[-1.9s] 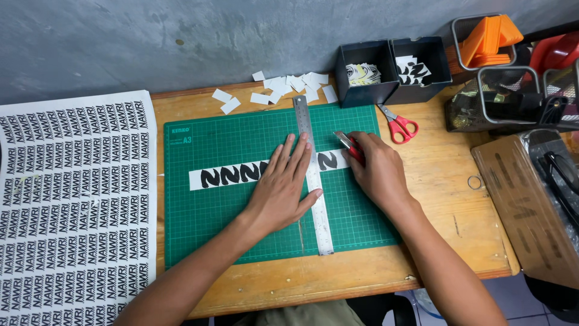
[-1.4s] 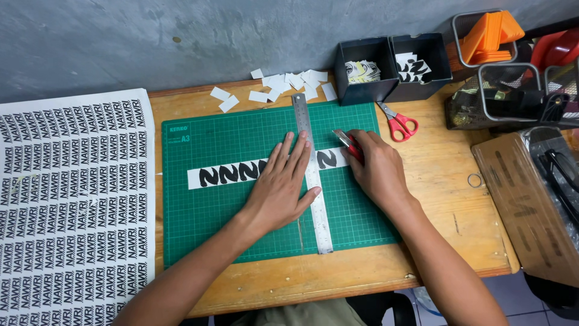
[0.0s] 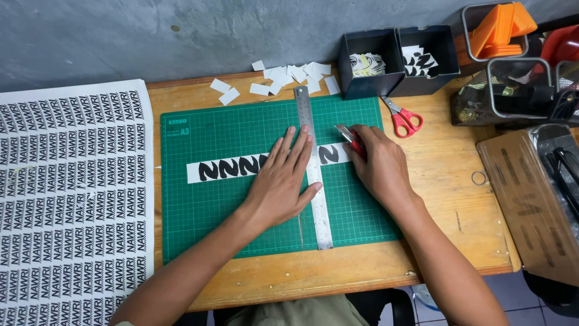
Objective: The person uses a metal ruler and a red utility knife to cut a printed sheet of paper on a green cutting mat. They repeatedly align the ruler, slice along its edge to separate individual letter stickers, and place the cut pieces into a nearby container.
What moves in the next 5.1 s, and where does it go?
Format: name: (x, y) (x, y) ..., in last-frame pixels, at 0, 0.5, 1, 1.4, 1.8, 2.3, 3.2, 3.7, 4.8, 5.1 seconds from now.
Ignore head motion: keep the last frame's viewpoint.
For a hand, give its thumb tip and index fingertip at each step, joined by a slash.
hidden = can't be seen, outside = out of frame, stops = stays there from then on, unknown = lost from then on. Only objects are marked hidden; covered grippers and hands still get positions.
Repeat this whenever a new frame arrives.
red utility knife: (352, 141) (352, 142) (345, 148) (330, 161) (324, 163) (327, 180) (323, 164) (362, 120) (350, 134) (355, 127)
left hand: (321, 184)/(312, 139) (322, 186)/(311, 143) (322, 186)/(312, 151) (321, 186)/(312, 152) (317, 187)/(312, 151) (317, 186)/(313, 152) (319, 187)/(312, 151) (321, 188)/(313, 150) (321, 185)/(318, 153) (321, 185)/(318, 154)
right hand: (350, 153)/(352, 131) (350, 154)/(351, 131) (347, 167)/(347, 141) (336, 182)/(333, 150) (335, 187)/(327, 149) (343, 208)/(329, 166) (327, 189)/(327, 149) (363, 146)/(366, 112) (351, 155)/(350, 115) (350, 146)/(357, 109)

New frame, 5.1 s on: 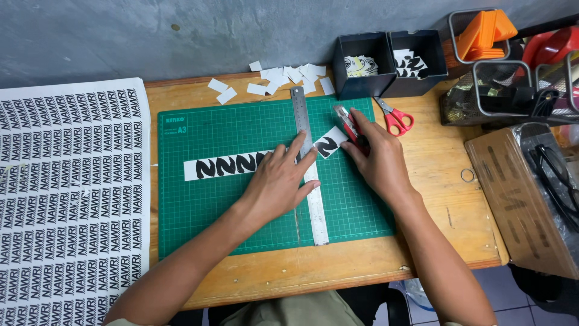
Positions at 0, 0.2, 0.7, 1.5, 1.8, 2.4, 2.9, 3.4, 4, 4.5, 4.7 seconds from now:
red utility knife: (349, 126) (347, 127) (363, 120) (348, 135) (359, 124) (339, 137) (359, 123) (354, 126) (341, 129) (348, 128) (350, 132)
metal ruler: (309, 166) (309, 166) (309, 166) (321, 162) (320, 162) (321, 160) (321, 160) (321, 161) (324, 170) stops
single N letter sticker: (329, 143) (329, 142) (340, 138) (333, 151) (335, 146) (316, 154) (327, 145) (338, 150) (337, 153) stops
left hand: (317, 183)/(313, 152) (317, 183)/(313, 152) (312, 187)/(308, 141) (325, 181)/(316, 140) (332, 174)/(322, 133) (312, 147)/(306, 144) (318, 153)/(310, 148) (318, 172)/(314, 134) (322, 185)/(321, 157) (328, 189)/(322, 152) (330, 193)/(322, 156)
right hand: (345, 145)/(352, 108) (339, 143)/(351, 108) (351, 137)/(368, 105) (344, 152)/(353, 115) (355, 143)/(364, 104) (324, 156)/(327, 136) (336, 143)/(348, 121) (349, 147)/(357, 116) (336, 150)/(340, 106) (343, 151)/(351, 110) (344, 153)/(350, 112)

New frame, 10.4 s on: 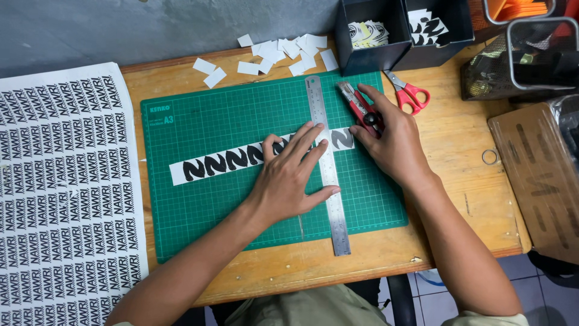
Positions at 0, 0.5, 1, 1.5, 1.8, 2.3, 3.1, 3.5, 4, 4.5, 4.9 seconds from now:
red utility knife: (361, 108) (361, 108) (360, 108) (360, 108) (359, 107) (360, 108) (364, 107) (364, 108) (363, 108) (368, 107) (364, 124)
right hand: (355, 130)/(360, 83) (354, 130)/(359, 83) (354, 129)/(359, 83) (352, 129)/(358, 81) (352, 128)/(358, 82) (353, 128)/(358, 81) (354, 131)/(366, 87) (352, 133)/(365, 87) (352, 133)/(365, 89) (361, 123)/(371, 86) (363, 147)/(369, 103)

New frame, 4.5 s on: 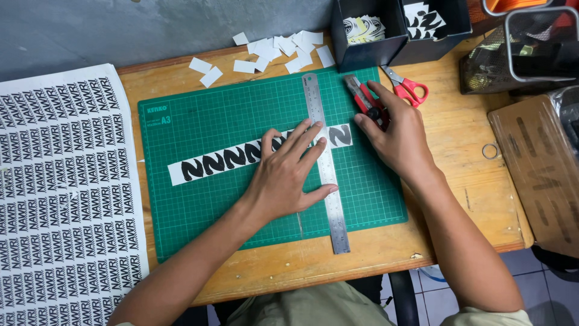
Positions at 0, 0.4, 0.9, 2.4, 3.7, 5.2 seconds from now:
red utility knife: (365, 102) (362, 120) (337, 143) (340, 146) (350, 181) (399, 113)
single N letter sticker: (339, 136) (339, 136) (339, 136) (339, 136) (339, 136) (393, 62)
left hand: (338, 186)/(324, 144) (338, 186)/(324, 144) (333, 189)/(323, 144) (335, 185)/(324, 144) (334, 187)/(323, 143) (362, 151)/(385, 80)
right hand: (358, 119)/(368, 81) (361, 143)/(365, 98) (349, 171)/(343, 133) (347, 165)/(343, 131) (350, 203)/(346, 165) (395, 129)/(393, 73)

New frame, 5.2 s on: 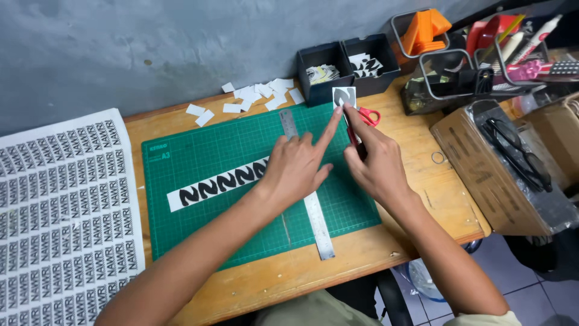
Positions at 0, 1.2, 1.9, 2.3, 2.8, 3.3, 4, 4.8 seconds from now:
red utility knife: (353, 134) (356, 121) (321, 142) (324, 140) (316, 147) stops
paper strip of N letter stickers: (233, 179) (233, 179) (253, 175) (257, 176) (278, 153) (235, 174) (246, 183) (258, 175)
left hand: (331, 167)/(339, 111) (325, 169)/(328, 120) (316, 210)/(286, 166) (288, 178)/(293, 149) (278, 148)/(281, 138) (261, 149)/(266, 144) (280, 161)/(288, 155) (301, 170)/(298, 145)
right hand: (352, 147)/(344, 106) (357, 140)/(358, 98) (317, 155)/(316, 124) (316, 151)/(317, 122) (300, 163)/(302, 132) (307, 161)/(310, 128) stops

